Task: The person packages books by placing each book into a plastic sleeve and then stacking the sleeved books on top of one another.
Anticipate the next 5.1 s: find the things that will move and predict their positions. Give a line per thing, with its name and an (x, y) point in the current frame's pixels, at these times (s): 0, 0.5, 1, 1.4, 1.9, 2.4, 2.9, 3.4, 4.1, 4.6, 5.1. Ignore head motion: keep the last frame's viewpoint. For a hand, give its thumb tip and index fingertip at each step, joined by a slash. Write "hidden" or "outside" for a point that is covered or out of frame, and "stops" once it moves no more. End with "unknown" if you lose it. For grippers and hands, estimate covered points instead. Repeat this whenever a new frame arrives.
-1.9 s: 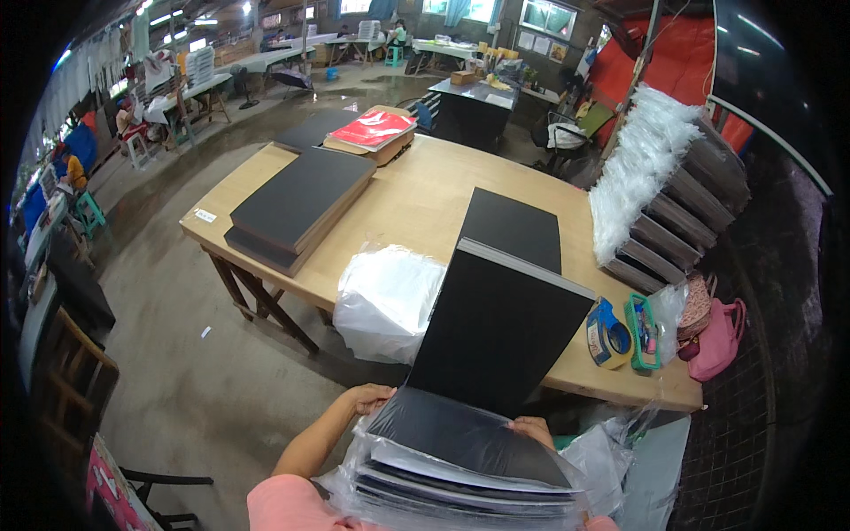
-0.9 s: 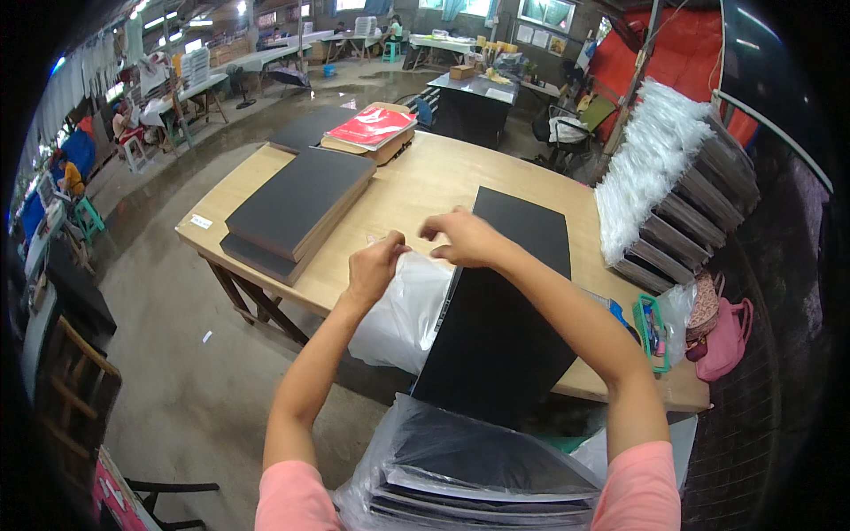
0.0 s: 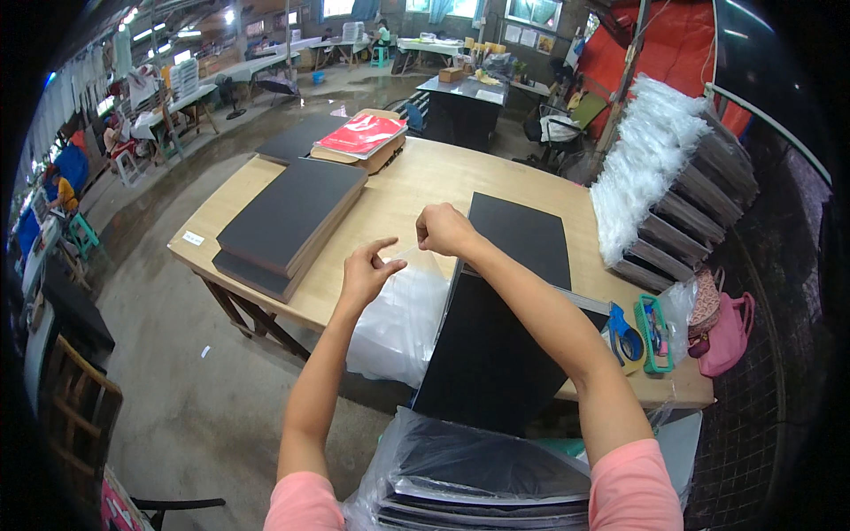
clear plastic sleeve: (401, 305) (389, 387) (474, 439) (534, 338) (518, 413) (489, 453) (501, 467) stops
thin black and white book: (498, 356) (498, 356) (498, 356) (509, 370) (513, 412) (489, 456) (500, 469) stops
clear plastic sleeve: hidden hidden hidden hidden (395, 317) (395, 317) (390, 323) (393, 316) (474, 383) (496, 427) (533, 357)
thin black and white book: hidden hidden hidden hidden (523, 358) (523, 358) (523, 358) (523, 358) (523, 358) (523, 358) (507, 386)
left hand: (402, 262)/(394, 251) (351, 371)/(369, 377) (351, 380)/(379, 384) (453, 318)/(469, 283) (420, 374)/(428, 378) (327, 359)/(326, 358) (383, 253)/(376, 258) (398, 259)/(387, 250) (356, 404)/(401, 395) (367, 345)/(424, 358) (459, 320)/(464, 310)
right hand: (423, 242)/(420, 240) (475, 408)/(448, 416) (614, 459)/(583, 468) (610, 338)/(610, 326) (592, 410)/(580, 404) (516, 436)/(517, 439) (539, 384)/(544, 373) (418, 252)/(416, 247) (574, 391)/(554, 409) (612, 449)/(596, 451) (619, 342)/(617, 342)

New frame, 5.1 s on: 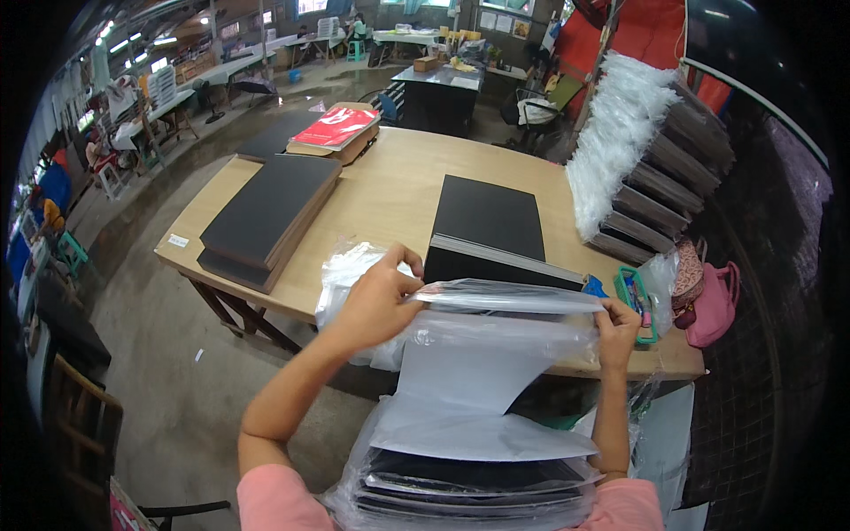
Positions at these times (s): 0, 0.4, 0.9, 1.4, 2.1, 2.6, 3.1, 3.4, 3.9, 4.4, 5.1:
clear plastic sleeve: (502, 325) (492, 375) (469, 439) (471, 441) (471, 441) (471, 441) (471, 441) (471, 441) (471, 441) hidden hidden
thin black and white book: (478, 356) (489, 379) (470, 443) (474, 444) (474, 444) (474, 444) (474, 444) (474, 444) (474, 444) hidden hidden
clear plastic sleeve: hidden (370, 299) (370, 299) (370, 306) (372, 300) (377, 313) (471, 371) (505, 308) (484, 383) (477, 422) (475, 435)
thin black and white book: (498, 269) (498, 269) (498, 269) (498, 269) (498, 269) (498, 269) (498, 269) (494, 341) (481, 384) (477, 427) (478, 439)
left hand: (427, 293)/(431, 283) (391, 364)/(394, 365) (298, 318)/(297, 317) (366, 256)/(355, 249) (363, 244)/(370, 262) (289, 313)/(324, 304) (379, 335)/(394, 305) (429, 289)/(442, 263) (392, 362)/(392, 368) (324, 313)/(311, 305) (360, 275)/(346, 261)
right hand: (594, 310)/(592, 311) (555, 393)/(550, 396) (510, 417)/(510, 420) (412, 272)/(404, 257) (390, 251)/(389, 243) (500, 354)/(489, 363) (595, 404)/(576, 397) (587, 312)/(585, 298) (556, 390)/(546, 391) (513, 419)/(517, 420) (372, 258)/(370, 255)

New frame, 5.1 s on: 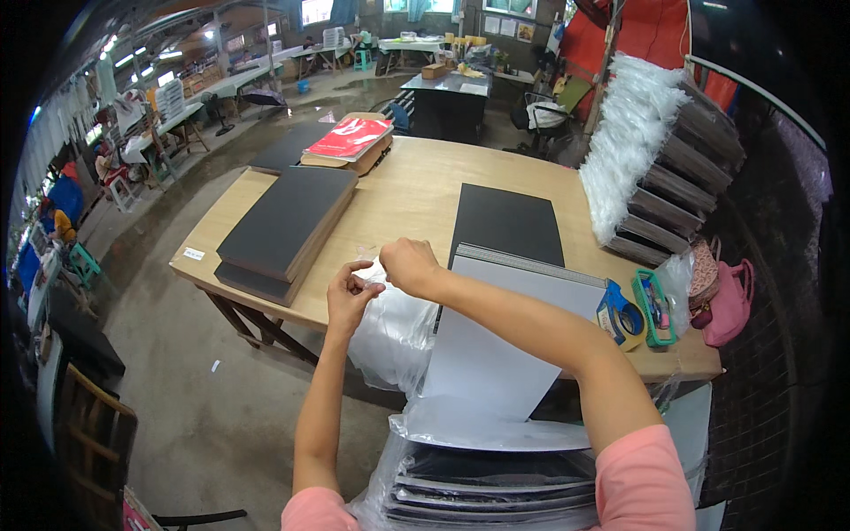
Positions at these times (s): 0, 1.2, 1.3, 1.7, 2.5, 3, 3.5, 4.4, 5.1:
clear plastic sleeve: (394, 325) (526, 388) (579, 400) (552, 396) (542, 360) (504, 445) (498, 420) stops
thin black and white book: (491, 356) (491, 356) (491, 356) (491, 356) (523, 375) (503, 443) (500, 423) stops
clear plastic sleeve: hidden hidden hidden hidden (400, 311) (400, 311) (408, 316) (397, 291) (406, 298)
left hand: (386, 286)/(371, 271) (448, 334)/(469, 357) (455, 357)/(472, 362) (381, 297)/(467, 285) (444, 326)/(449, 336) (412, 404)/(412, 407) (380, 294)/(379, 287) (365, 282)/(362, 278) (392, 268)/(376, 242)
right hand: (398, 269)/(395, 265) (608, 366)/(577, 384) (626, 387)/(587, 385) (609, 439)/(586, 447) (606, 349)/(600, 352) (536, 423)/(539, 429) (550, 396)/(567, 385) (419, 302)/(423, 287) (399, 247)/(396, 240)

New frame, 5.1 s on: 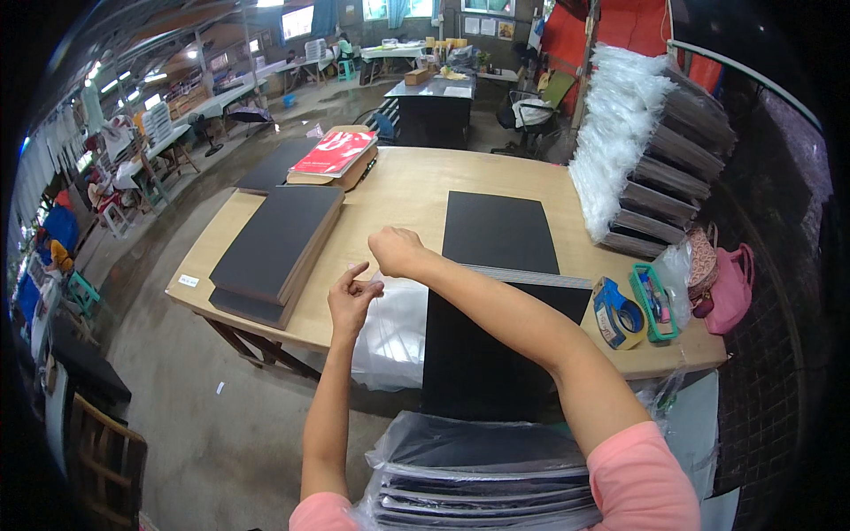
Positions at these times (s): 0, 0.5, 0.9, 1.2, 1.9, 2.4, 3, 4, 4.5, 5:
clear plastic sleeve: (390, 325) (393, 320) (424, 380) (464, 399) (513, 362) (497, 419) (501, 431) (499, 442) stops
thin black and white book: (489, 358) (489, 358) (489, 358) (489, 358) (508, 394) (494, 422) (501, 435) (500, 445) stops
left hand: (383, 286)/(366, 260) (399, 314)/(406, 326) (334, 386)/(371, 381) (352, 370)/(388, 365) (425, 359)/(433, 357) (400, 414)/(401, 416) (388, 333)/(392, 328) (307, 297)/(305, 287) (370, 298)/(359, 295) (384, 291)/(372, 285)
right hand: (388, 264)/(384, 258) (380, 286)/(377, 283) (542, 403)/(533, 413) (602, 422)/(586, 428) (605, 354)/(600, 351) (539, 419)/(537, 409) (570, 431)/(558, 429) (445, 378)/(443, 359) (403, 279)/(392, 260) (395, 258)/(392, 256)

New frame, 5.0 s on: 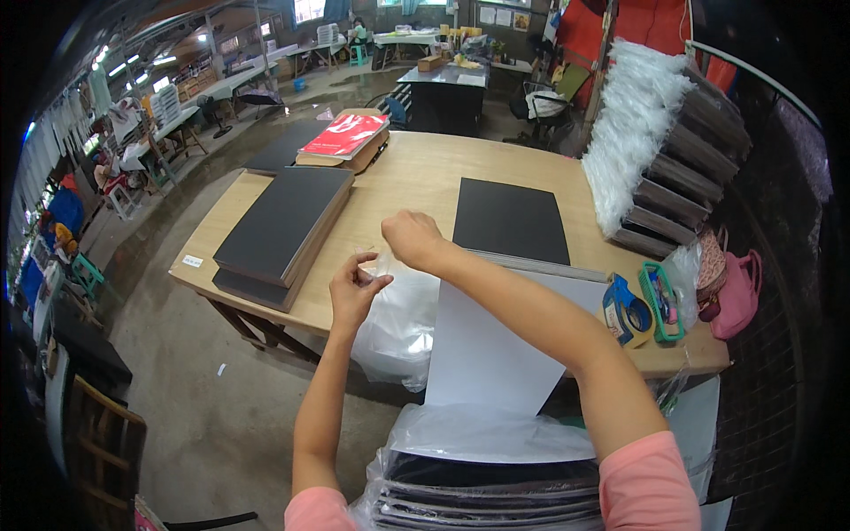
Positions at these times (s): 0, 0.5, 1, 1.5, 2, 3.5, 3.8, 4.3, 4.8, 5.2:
clear plastic sleeve: (398, 316) (390, 400) (498, 412) (545, 324) (521, 393) (500, 449) stops
thin black and white book: (494, 348) (494, 348) (494, 348) (513, 364) (516, 395) (503, 451) stops
clear plastic sleeve: hidden hidden hidden hidden (390, 312) (392, 323) (392, 312) (376, 388) (481, 389) (529, 310)
left hand: (387, 277)/(376, 270) (347, 367)/(368, 373) (359, 367)/(395, 367) (436, 309)/(452, 287) (415, 369)/(421, 369) (366, 270)/(359, 262) (369, 274)/(356, 258) (344, 378)/(373, 376) (394, 385)/(409, 375) (439, 296)/(462, 262)
right hand: (400, 243)/(397, 241) (428, 402)/(419, 406) (609, 434)/(597, 441) (612, 303)/(615, 298) (593, 400)/(583, 397) (390, 284)/(378, 263) (397, 251)/(395, 250) (443, 392)/(441, 402) (626, 419)/(604, 425) (615, 306)/(612, 289)

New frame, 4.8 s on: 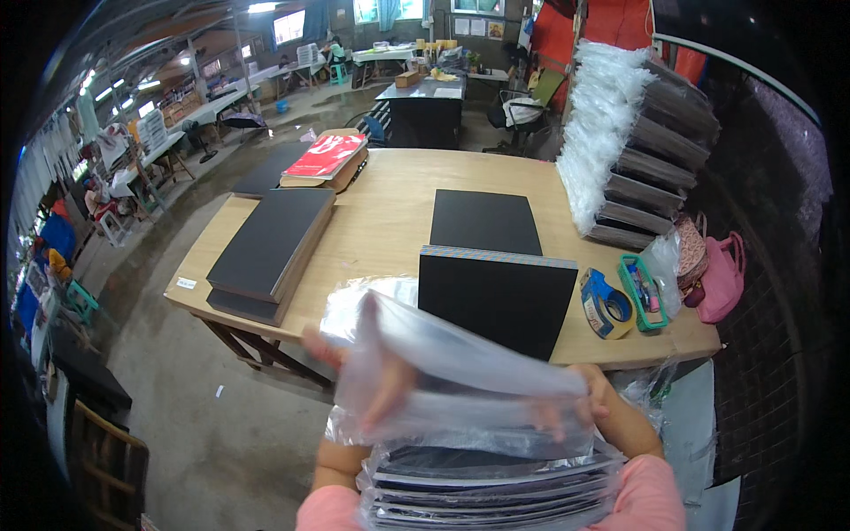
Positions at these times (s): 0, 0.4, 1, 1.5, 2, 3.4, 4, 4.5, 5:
clear plastic sleeve: (458, 378) (504, 305) (496, 385) (489, 431) (476, 435) stops
thin black and white book: (494, 305) (494, 348) (496, 388) (489, 435) (477, 438) stops
clear plastic sleeve: hidden hidden (380, 323) (380, 323) (370, 330) (383, 326) (449, 400) (499, 320) (506, 354)
thin black and white book: hidden hidden (499, 324) (499, 324) (499, 324) (499, 324) (499, 324) (499, 324) (498, 371)
left hand: (375, 375)/(389, 365) (418, 298)/(436, 264) (406, 383)/(407, 383) (328, 331)/(326, 329) (348, 296)/(336, 293) (385, 328)/(389, 336) (350, 406)/(386, 405) (414, 305)/(408, 280) (417, 333)/(419, 338)
right hand: (604, 402)/(584, 410) (590, 297)/(585, 281) (576, 388)/(565, 376) (537, 418)/(537, 417) (481, 352)/(483, 334) (370, 305)/(374, 300) (556, 357)/(556, 391) (589, 323)/(589, 315) (591, 337)/(586, 337)

